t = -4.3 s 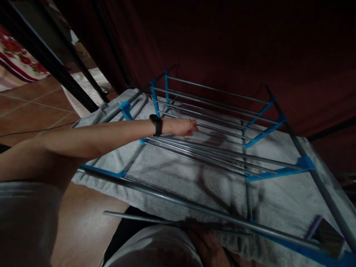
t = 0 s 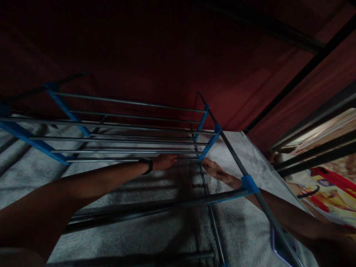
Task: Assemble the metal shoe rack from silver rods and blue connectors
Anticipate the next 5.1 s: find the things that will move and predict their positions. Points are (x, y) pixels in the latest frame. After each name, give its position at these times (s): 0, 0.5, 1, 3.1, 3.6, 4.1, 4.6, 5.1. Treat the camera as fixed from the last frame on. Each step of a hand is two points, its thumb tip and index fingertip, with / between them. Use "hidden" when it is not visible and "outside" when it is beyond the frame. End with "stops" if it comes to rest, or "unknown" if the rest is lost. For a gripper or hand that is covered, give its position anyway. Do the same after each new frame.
metal shoe rack with blue connectors: (145, 163) (142, 187) (142, 187) (144, 181) (131, 182) (137, 177) (125, 179) (129, 173)
silver metal rod: hidden hidden (140, 205) (138, 191) (106, 192) (128, 178) (92, 188) (104, 187)
left hand: (177, 160)/(177, 163) (166, 176)/(173, 166) (54, 179)/(77, 172) outside outside outside/(39, 177) (142, 192)/(147, 185) (141, 199)/(147, 191)

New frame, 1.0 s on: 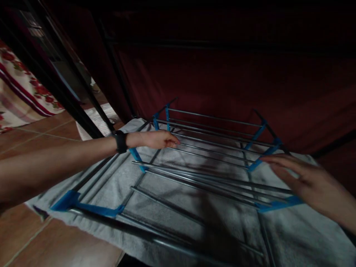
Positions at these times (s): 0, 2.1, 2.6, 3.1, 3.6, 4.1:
metal shoe rack with blue connectors: (203, 171) (202, 167) (193, 167) (197, 164) (192, 162) (195, 159)
silver metal rod: (209, 177) (212, 166) (192, 161) (203, 158) (189, 156) (194, 158)
left hand: (175, 147)/(179, 147) (146, 137)/(142, 144) (145, 132)/(144, 141) (172, 150)/(174, 144) (217, 165)/(216, 165) (217, 168)/(215, 169)
right hand: (270, 166)/(271, 158) (174, 161)/(176, 162) (176, 161)/(178, 161) (204, 165)/(203, 164) (253, 158)/(244, 151) (307, 175)/(286, 173)

